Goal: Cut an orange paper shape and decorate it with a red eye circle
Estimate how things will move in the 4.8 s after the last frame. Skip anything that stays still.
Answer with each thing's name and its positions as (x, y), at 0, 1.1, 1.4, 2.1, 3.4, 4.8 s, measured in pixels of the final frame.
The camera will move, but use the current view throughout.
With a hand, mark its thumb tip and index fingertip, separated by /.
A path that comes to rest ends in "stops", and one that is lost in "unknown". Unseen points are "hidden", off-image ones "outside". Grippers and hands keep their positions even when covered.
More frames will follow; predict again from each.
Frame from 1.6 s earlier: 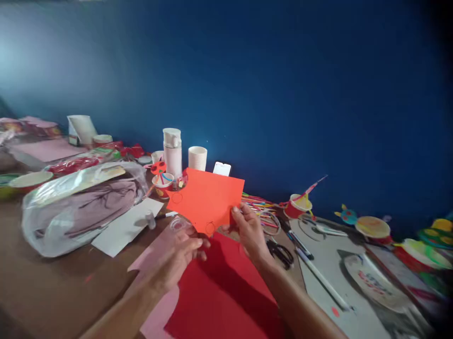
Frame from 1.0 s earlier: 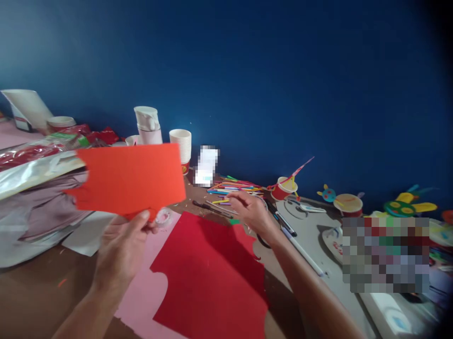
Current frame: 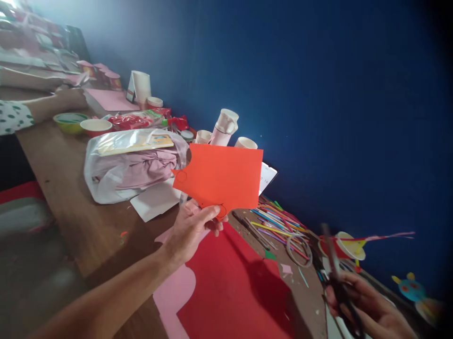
orange paper sheet: (221, 178) (243, 193) (244, 192) (246, 194) (251, 196) (252, 199)
black-handled scissors: (338, 282) (254, 258) stops
left hand: (223, 207)/(224, 216) (240, 222)/(239, 229) (240, 223)/(239, 228) (239, 223)/(239, 228) (237, 225)/(236, 232) (239, 226)/(237, 233)
right hand: (339, 294)/(323, 273) (243, 279)/(235, 240) (244, 280)/(235, 240) (249, 277)/(234, 255) (249, 279)/(236, 258) (249, 276)/(238, 261)

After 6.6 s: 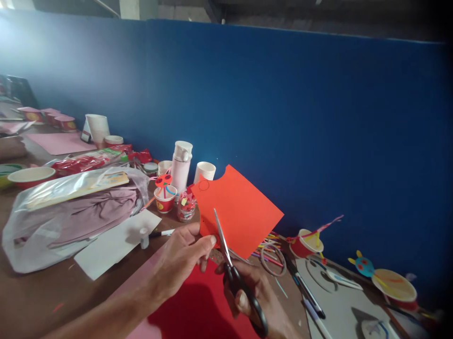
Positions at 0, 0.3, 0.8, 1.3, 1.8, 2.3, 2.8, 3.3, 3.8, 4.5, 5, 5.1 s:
orange paper sheet: (236, 212) (238, 210) (243, 211) (240, 209) (244, 215) (242, 213) (245, 215) (242, 212) (250, 219) (250, 225) (245, 225) (244, 226)
left hand: (215, 238)/(206, 253) (218, 237)/(210, 253) (218, 236)/(215, 246) (215, 233)/(214, 239) (218, 241)/(209, 249) (218, 241)/(207, 248) (216, 240)/(212, 247) (220, 237)/(209, 246) (220, 238)/(217, 249) (217, 242)/(212, 252) stops
right hand: (233, 296)/(216, 281) (237, 295)/(220, 281) (231, 296)/(221, 276) (237, 300)/(227, 285) (238, 303)/(228, 280) (242, 302)/(228, 278) (239, 302)/(227, 277) (237, 294)/(226, 274) (238, 297)/(223, 275) (236, 304)/(224, 281) (234, 294)/(223, 279) (234, 292)/(223, 278)

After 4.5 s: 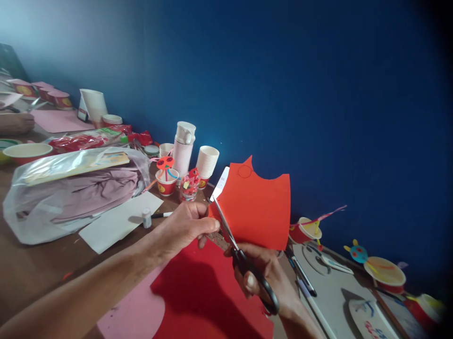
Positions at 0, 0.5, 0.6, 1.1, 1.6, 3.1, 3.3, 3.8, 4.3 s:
orange paper sheet: (256, 208) (249, 209) (249, 209) (257, 199) (255, 209) (258, 209) (252, 211) (254, 207) (256, 209)
black-handled scissors: (239, 256) (238, 254) (237, 254) (242, 243) (241, 251) (241, 251) (240, 251) (242, 247) (240, 250)
left hand: (220, 223)/(215, 233) (219, 223)/(214, 235) (219, 222)/(213, 235) (226, 211)/(216, 227) (221, 216)/(207, 229) (221, 218)/(209, 231) (220, 218)/(209, 231) (224, 215)/(212, 229) (221, 218)/(216, 231)
right hand: (238, 282)/(226, 260) (236, 272)/(224, 258) (237, 271)/(224, 258) (243, 261)/(225, 249) (246, 275)/(226, 259) (246, 273)/(225, 259) (243, 273)/(226, 255) (244, 267)/(229, 253) (243, 270)/(225, 256)

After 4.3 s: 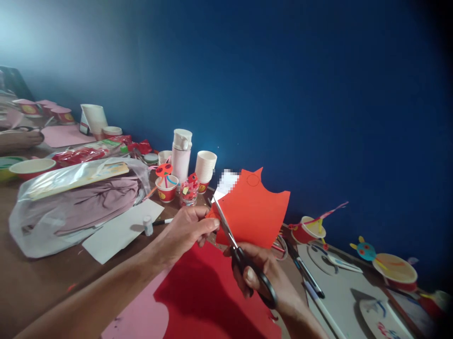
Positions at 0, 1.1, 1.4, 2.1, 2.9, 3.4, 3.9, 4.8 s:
orange paper sheet: (253, 211) (251, 213) (249, 214) (251, 218) (253, 216) (247, 224) (246, 226) (245, 227)
left hand: (219, 222)/(214, 235) (219, 222)/(204, 234) (219, 223)/(207, 234) (218, 228)/(209, 238) (223, 219)/(208, 234) stops
right hand: (242, 273)/(225, 260) (242, 277)/(225, 265) (242, 280)/(225, 266) (239, 279)/(225, 261) (240, 271)/(226, 256) (238, 279)/(222, 264) (238, 282)/(223, 264) (235, 274)/(225, 260)

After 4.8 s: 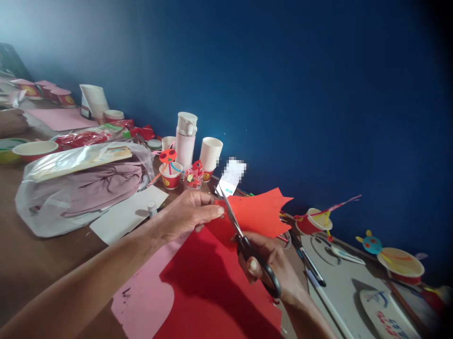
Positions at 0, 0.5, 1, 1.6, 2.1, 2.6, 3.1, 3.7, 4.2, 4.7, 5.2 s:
orange paper sheet: (253, 216) (256, 216) (250, 222) (242, 224) (246, 221) (258, 222) (256, 227) (257, 227) (255, 228) (248, 229) (241, 230)
left hand: (225, 210)/(212, 221) (225, 205)/(214, 218) (221, 210)/(205, 217) (217, 211)/(206, 218) (225, 208)/(209, 218) (233, 209)/(228, 220) (229, 206)/(222, 221) (230, 208)/(227, 221) (230, 210)/(225, 224) (230, 210)/(219, 224) (226, 214)/(213, 228)
right hand: (243, 263)/(231, 247) (244, 260)/(229, 247) (241, 265)/(226, 251) (242, 265)/(225, 253) (242, 259)/(228, 248) (245, 263)/(229, 248) (247, 269)/(224, 251) (248, 270)/(226, 254) (247, 271)/(226, 252) (243, 269)/(224, 253) (244, 274)/(224, 254)

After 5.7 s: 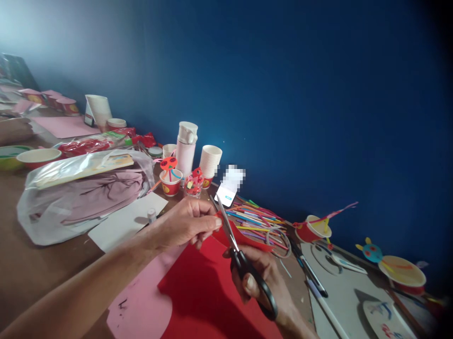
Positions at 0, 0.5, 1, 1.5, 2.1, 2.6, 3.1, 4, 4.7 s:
orange paper sheet: (237, 239) (245, 236) (223, 237) (218, 235) (216, 221) (214, 214) (212, 212) (209, 210) (208, 205)
left hand: (225, 222)/(209, 235) (229, 216)/(221, 228) (224, 220)/(209, 229) (220, 221)/(207, 228) (225, 219)/(218, 230) (225, 219)/(217, 230) (225, 220)/(214, 232) stops
right hand: (243, 281)/(224, 265) (237, 275)/(224, 253) (240, 283)/(223, 261) (235, 282)/(223, 261) (237, 275)/(221, 256) (244, 277)/(224, 263) (241, 275)/(222, 261) stops

